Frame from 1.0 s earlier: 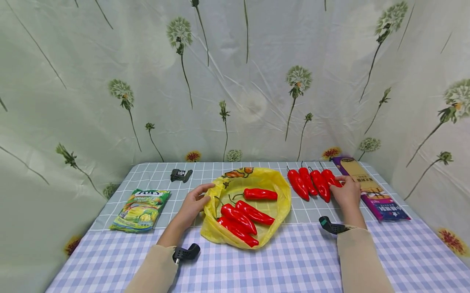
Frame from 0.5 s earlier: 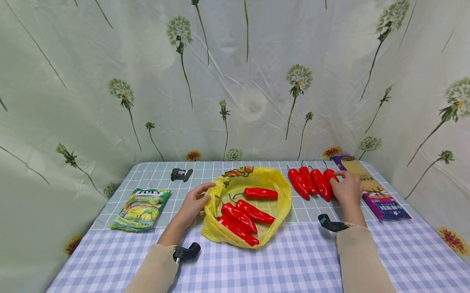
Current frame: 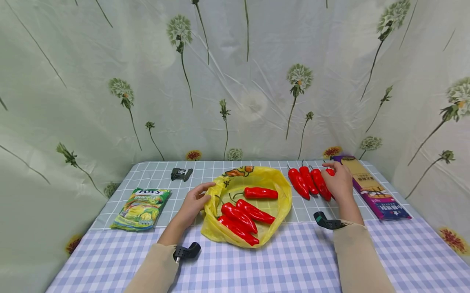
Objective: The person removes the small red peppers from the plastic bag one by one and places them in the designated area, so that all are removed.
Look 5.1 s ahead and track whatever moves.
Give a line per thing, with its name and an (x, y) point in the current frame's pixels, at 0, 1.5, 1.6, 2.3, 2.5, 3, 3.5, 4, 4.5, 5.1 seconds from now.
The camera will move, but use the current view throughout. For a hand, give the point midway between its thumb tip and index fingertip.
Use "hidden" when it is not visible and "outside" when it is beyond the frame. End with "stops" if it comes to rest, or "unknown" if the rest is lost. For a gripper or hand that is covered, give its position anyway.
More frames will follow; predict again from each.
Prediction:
right hand: (323, 168) (271, 176) (267, 180) (258, 195) (257, 196) (255, 197) (256, 199) (255, 200) (254, 192) (258, 179)

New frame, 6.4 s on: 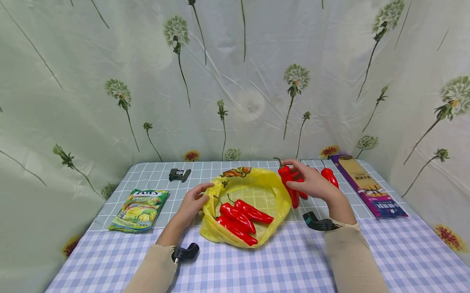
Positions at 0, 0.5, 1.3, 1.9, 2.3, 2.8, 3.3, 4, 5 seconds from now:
red pepper: (289, 186) (296, 198) (296, 201) (297, 203) (301, 207) stops
right hand: (283, 176) (285, 185) (286, 188) (288, 189) (291, 195) (291, 198) (294, 195) (295, 184) (269, 181)

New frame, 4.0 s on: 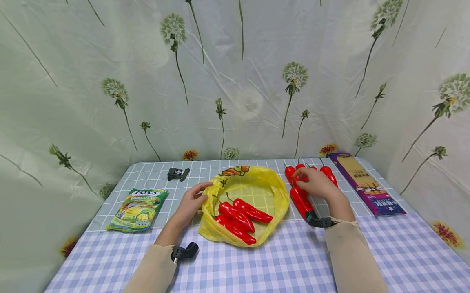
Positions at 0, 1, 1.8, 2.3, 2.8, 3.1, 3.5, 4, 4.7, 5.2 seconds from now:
red pepper: (251, 211) (251, 211) (251, 211) (250, 210) (251, 208) (251, 208) (249, 204) (257, 196) (289, 192) (308, 196)
right hand: (294, 183) (268, 180) (247, 195) (239, 204) (239, 204) (239, 204) (239, 199) (249, 187) (285, 183) (305, 185)

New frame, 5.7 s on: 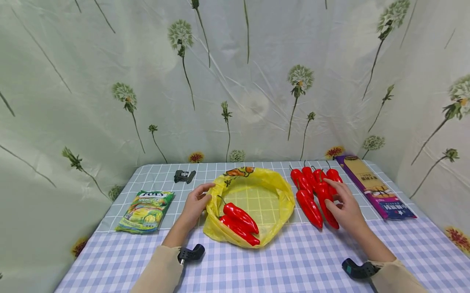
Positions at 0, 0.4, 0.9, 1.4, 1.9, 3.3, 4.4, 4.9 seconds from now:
right hand: (323, 192) (324, 195) (323, 198) (322, 201) (322, 200) (320, 190) (260, 188) (242, 201)

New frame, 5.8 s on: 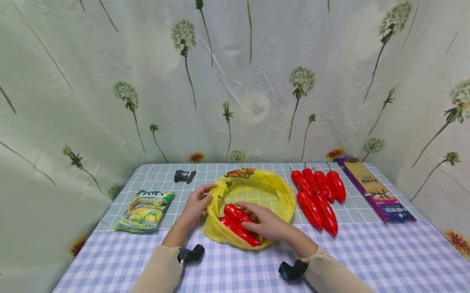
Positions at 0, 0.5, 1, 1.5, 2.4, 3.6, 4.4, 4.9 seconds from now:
red pepper: (241, 217) (240, 217) (241, 217) (241, 218) (249, 212) (277, 192) (307, 191) (325, 196)
right hand: (236, 216) (236, 218) (237, 218) (236, 219) (243, 206) (272, 182) (301, 179) (314, 185)

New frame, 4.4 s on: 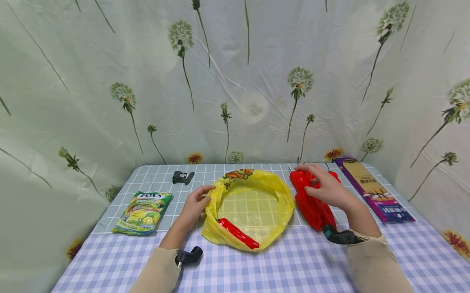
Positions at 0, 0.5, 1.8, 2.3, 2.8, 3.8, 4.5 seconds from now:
red pepper: (305, 192) (323, 197) (340, 211) (341, 216) (341, 216) (341, 216) hidden
right hand: (299, 180) (313, 186) (332, 204) (331, 204) (331, 197) (308, 186) (287, 190)

